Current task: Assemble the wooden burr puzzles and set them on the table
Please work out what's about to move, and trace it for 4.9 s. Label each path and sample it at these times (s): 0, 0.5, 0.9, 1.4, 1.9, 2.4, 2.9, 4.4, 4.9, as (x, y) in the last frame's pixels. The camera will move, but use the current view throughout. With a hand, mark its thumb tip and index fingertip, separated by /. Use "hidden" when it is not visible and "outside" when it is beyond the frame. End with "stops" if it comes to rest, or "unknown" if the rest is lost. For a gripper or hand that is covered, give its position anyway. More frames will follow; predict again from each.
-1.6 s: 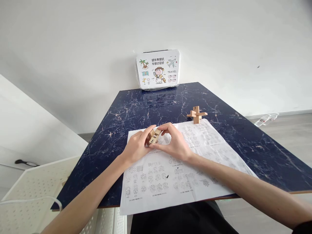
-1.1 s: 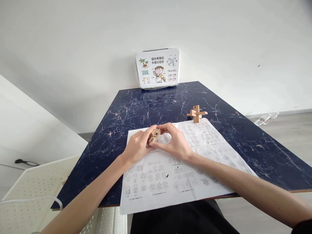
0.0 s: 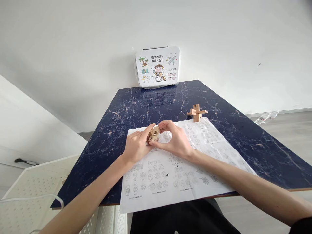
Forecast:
light wooden burr puzzle: (153, 135) (152, 134) (153, 135) (151, 134) (150, 132) (141, 124) (142, 125) (144, 127) (144, 127)
notched wooden puzzle piece: hidden hidden hidden hidden hidden (149, 137) (153, 139) (158, 127) (162, 126)
left hand: (154, 138)/(155, 126) (155, 138)/(155, 126) (156, 139)/(157, 126) (161, 143)/(158, 127) (159, 142)/(156, 125) (150, 128)/(143, 116) (151, 129)/(145, 117) (155, 135)/(149, 119) (155, 135)/(149, 119)
right hand: (151, 143)/(159, 129) (151, 143)/(159, 129) (150, 143)/(160, 130) (153, 136)/(160, 128) (159, 126)/(157, 132) (154, 144)/(148, 132) (155, 145)/(151, 142) (162, 124)/(155, 125) (167, 117)/(157, 128)

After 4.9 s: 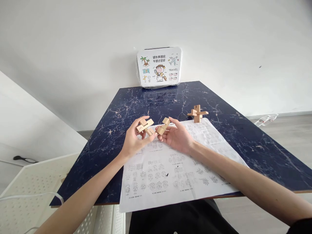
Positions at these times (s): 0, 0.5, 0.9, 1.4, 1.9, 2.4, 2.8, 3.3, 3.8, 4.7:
light wooden burr puzzle: (145, 127) (145, 127) (145, 127) (147, 128) (152, 133) (153, 134) (152, 133) (153, 137) (154, 133) (184, 117)
left hand: (156, 135)/(150, 119) (156, 134)/(150, 119) (156, 134)/(150, 119) (156, 137)/(152, 121) (159, 142)/(158, 125) (158, 142)/(158, 127) (159, 142)/(158, 126) (160, 145)/(160, 127) (160, 141)/(159, 123) (156, 135)/(156, 138)
right hand: (168, 117)/(158, 128) (163, 121)/(157, 126) (160, 128)/(157, 118) (161, 125)/(153, 127) (159, 130)/(150, 133) (154, 138)/(148, 136) (159, 128)/(150, 129) (158, 131)/(159, 139) (158, 127)/(162, 140) (156, 135)/(159, 141)

